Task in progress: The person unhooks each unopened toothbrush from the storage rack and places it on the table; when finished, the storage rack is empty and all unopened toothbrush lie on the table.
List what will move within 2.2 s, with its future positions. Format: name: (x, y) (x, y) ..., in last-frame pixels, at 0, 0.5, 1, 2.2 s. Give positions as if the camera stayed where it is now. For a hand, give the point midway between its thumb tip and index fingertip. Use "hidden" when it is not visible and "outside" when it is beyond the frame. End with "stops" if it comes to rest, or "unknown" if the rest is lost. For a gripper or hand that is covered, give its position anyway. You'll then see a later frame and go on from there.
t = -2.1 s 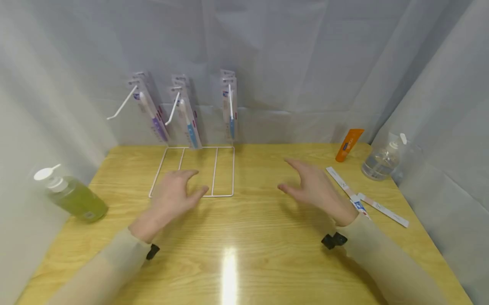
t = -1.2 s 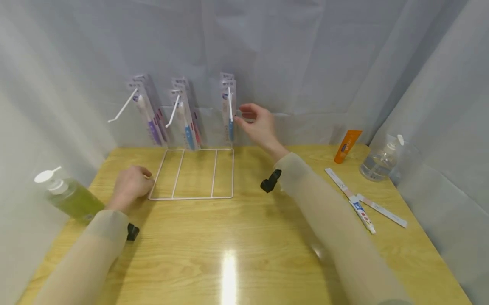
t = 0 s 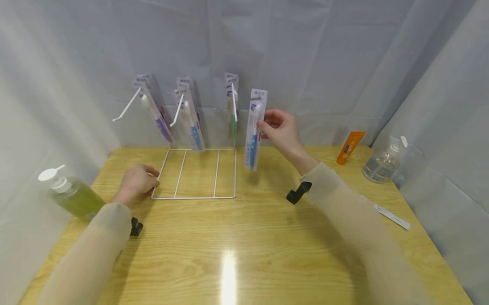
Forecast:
packaged blue toothbrush: (255, 130) (283, 200) (298, 233) (303, 236)
right hand: (252, 122) (278, 173) (288, 199) (251, 122)

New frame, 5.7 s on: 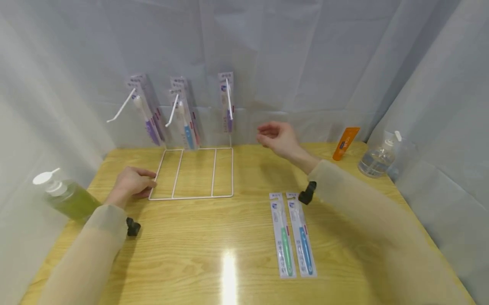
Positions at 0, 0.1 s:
right hand: (252, 135) (244, 123)

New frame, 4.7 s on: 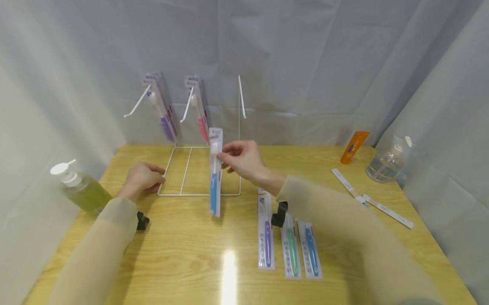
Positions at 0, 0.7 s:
packaged blue toothbrush: (215, 172) (226, 239)
right hand: (213, 156) (225, 212)

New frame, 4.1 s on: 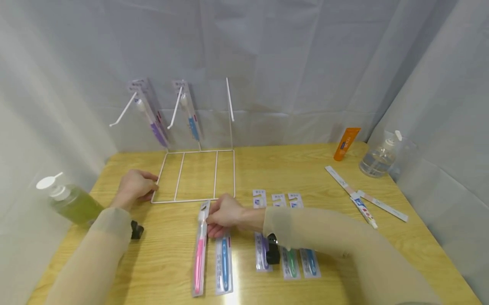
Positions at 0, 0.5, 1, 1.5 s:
left hand: (155, 183) (155, 183) (160, 171) (175, 112)
right hand: (202, 220) (218, 194) (228, 176) (229, 178)

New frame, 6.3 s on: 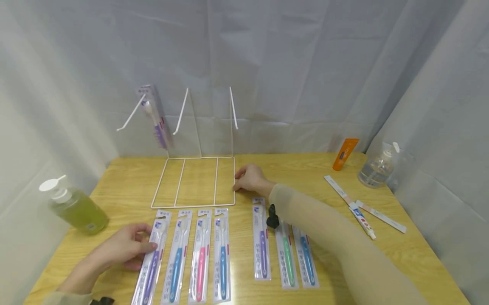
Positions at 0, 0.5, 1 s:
left hand: (153, 238) (148, 148) (150, 126)

